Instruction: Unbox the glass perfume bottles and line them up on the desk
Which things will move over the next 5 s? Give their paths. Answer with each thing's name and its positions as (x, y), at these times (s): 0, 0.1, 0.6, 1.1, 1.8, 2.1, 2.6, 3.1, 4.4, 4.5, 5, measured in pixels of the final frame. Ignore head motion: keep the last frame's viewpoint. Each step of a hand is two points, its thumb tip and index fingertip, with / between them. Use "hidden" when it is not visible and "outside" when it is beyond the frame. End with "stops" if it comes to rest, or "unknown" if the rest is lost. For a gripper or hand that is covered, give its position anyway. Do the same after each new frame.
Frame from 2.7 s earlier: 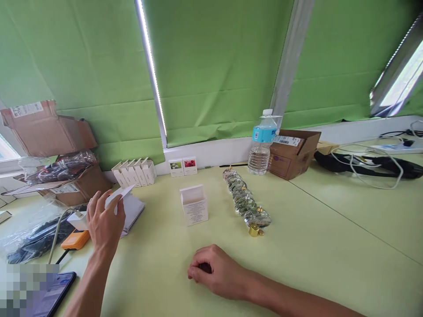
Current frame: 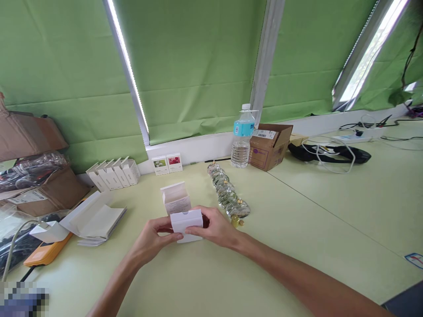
white folded paper insert: (187, 225) (187, 225) (189, 220) (193, 204) (195, 197) (193, 200) (191, 205) (187, 204) hidden hidden hidden
white perfume box with gold picture: (177, 201) (177, 201) (177, 201) (181, 207) (187, 216) (187, 217) (188, 217) (188, 215) (172, 203) stops
left hand: (183, 234)/(187, 221) (183, 234)/(187, 223) (168, 212)/(166, 194) (176, 220)/(176, 207) (177, 222)/(170, 204) (177, 223)/(174, 208) (176, 225)/(173, 207) (176, 223)/(173, 205) (170, 216)/(168, 205) (169, 216)/(167, 205) (160, 212)/(152, 199)
right hand: (187, 233)/(187, 221) (187, 233)/(188, 221) (189, 223)/(188, 214) (201, 205)/(200, 200) (205, 196)/(206, 195) (203, 202)/(202, 189) (202, 208)/(203, 184) (208, 207)/(199, 200) (247, 186)/(244, 184) (247, 203)/(245, 196) (242, 223)/(240, 215)

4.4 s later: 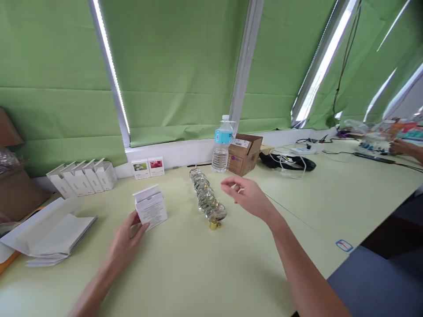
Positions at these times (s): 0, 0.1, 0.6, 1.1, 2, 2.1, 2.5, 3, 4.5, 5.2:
glass perfume bottle: (216, 213) (216, 213) (217, 217) (188, 237) (184, 237) (183, 237) (179, 240) (178, 239) (181, 238) (183, 236)
gold perfume cap: (213, 225) (213, 225) (213, 225) (213, 225) (213, 225) (213, 225) hidden hidden hidden (204, 220)
small gold spray nozzle: (219, 225) (219, 225) (219, 225) (211, 222) (196, 218) (189, 220) (185, 223) (180, 227) (182, 226) (183, 225)
left hand: (148, 223)/(147, 211) (148, 222)/(146, 211) (138, 219)/(129, 205) (180, 246)/(178, 227) (179, 244)/(178, 236) stops
right hand: (224, 189)/(221, 188) (224, 205)/(222, 199) (219, 225)/(218, 218) (198, 237)/(192, 234) (197, 220)/(194, 222) (191, 223)/(187, 221) (185, 229)/(176, 229) (185, 231)/(178, 236) (190, 226)/(181, 223) (202, 224)/(198, 224)

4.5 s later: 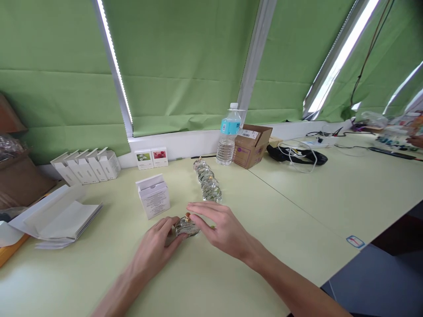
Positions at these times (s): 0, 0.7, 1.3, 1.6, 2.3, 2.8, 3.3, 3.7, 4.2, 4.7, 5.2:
white perfume box with gold picture: (154, 197) (154, 197) (154, 197) (154, 197) (154, 197) (154, 197) (172, 203) (178, 208) (179, 214) stops
glass perfume bottle: (187, 227) (188, 227) (186, 228) (185, 228) (186, 226) (186, 228) (190, 211) (197, 204) (188, 220) (182, 226) (182, 225)
gold perfume cap: hidden (210, 210) (188, 213) (188, 216) (187, 215) (189, 219) (205, 211) (214, 207) (203, 224) (197, 231) (199, 225)
left hand: (183, 233)/(182, 225) (183, 234)/(182, 225) (183, 234)/(182, 225) (183, 234)/(182, 225) (183, 236)/(181, 225) (152, 208)/(136, 193) (162, 216)/(161, 206) (164, 221)/(166, 208) (165, 222)/(169, 209) stops
right hand: (196, 216)/(187, 212) (208, 215)/(203, 214) (190, 220)/(183, 209) (191, 223)/(183, 213) (191, 231)/(184, 205) (191, 231)/(188, 223) (200, 219)/(195, 204) (211, 211)/(204, 197) (208, 221)/(193, 211) (202, 226)/(188, 216) (203, 226)/(189, 216)

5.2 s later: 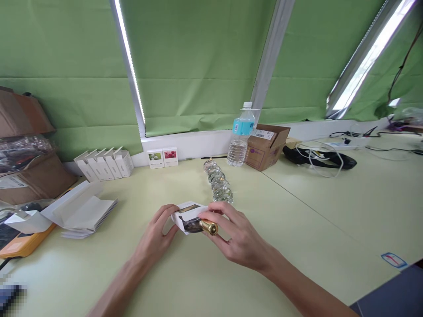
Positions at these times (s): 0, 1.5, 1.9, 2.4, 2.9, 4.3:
glass perfume bottle: (194, 225) (193, 230) (192, 227) (191, 220) (188, 218) hidden
gold perfume cap: (210, 227) (201, 229) (201, 227) (197, 218) (194, 215) hidden
left hand: (175, 223)/(181, 211) (176, 225)/(183, 212) (176, 225)/(183, 213) (176, 226)/(184, 215) (177, 225)/(182, 212) (181, 229)/(187, 211)
right hand: (214, 229)/(200, 217) (204, 234)/(200, 230) (205, 234)/(203, 234) (197, 243)/(196, 223) (206, 227)/(199, 216) (211, 218)/(201, 205)

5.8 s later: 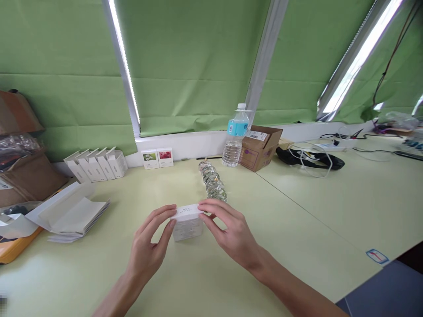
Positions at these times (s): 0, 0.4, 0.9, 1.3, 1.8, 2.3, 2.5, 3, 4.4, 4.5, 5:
white perfume box with gold picture: (188, 223) (188, 224) (188, 224) (189, 223) (188, 223) (186, 225) (185, 225) (184, 222) (149, 160) stops
left hand: (172, 224)/(178, 214) (172, 223)/(178, 216) (172, 225)/(179, 218) (172, 225)/(179, 219) (173, 227)/(179, 219) (176, 231)/(173, 206) (182, 235)/(175, 206) (181, 232)/(176, 219) (139, 196)/(150, 204) (139, 196)/(150, 204) (130, 196)/(146, 202)
right hand: (206, 217)/(198, 209) (207, 216)/(198, 211) (207, 216)/(198, 210) (205, 215)/(197, 210) (202, 218)/(196, 215) (189, 247)/(187, 204) (192, 240)/(188, 205) (191, 227)/(182, 205) (151, 164)/(148, 151) (148, 164)/(145, 151) (107, 172)/(112, 166)

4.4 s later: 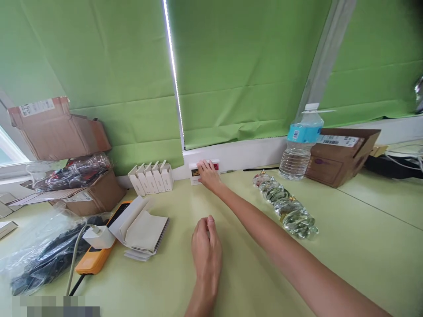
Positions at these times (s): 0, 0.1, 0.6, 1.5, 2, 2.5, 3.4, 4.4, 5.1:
white perfume box: (167, 177) (167, 177) (166, 176) (218, 209) (236, 221) (239, 225) (242, 226) (242, 226) hidden
white folded paper insert: (139, 226) (139, 226) (139, 226) (139, 226) (139, 226) (139, 226) (139, 214) (184, 223) (240, 229)
left hand: (210, 219)/(218, 228) (210, 219)/(217, 228) (202, 219)/(214, 225) (221, 225)/(207, 215) (239, 239)/(232, 228) (227, 245)/(227, 224) (140, 225)/(138, 219) (160, 225)/(152, 219) (255, 263)/(258, 247)
right hand: (200, 178)/(197, 165) (198, 178)/(195, 165) (163, 187)/(165, 180) (228, 216)/(218, 212) (243, 296)/(253, 314) (240, 298)/outside (238, 298)/(254, 316) (247, 300)/(226, 262) (291, 260)/(261, 242)

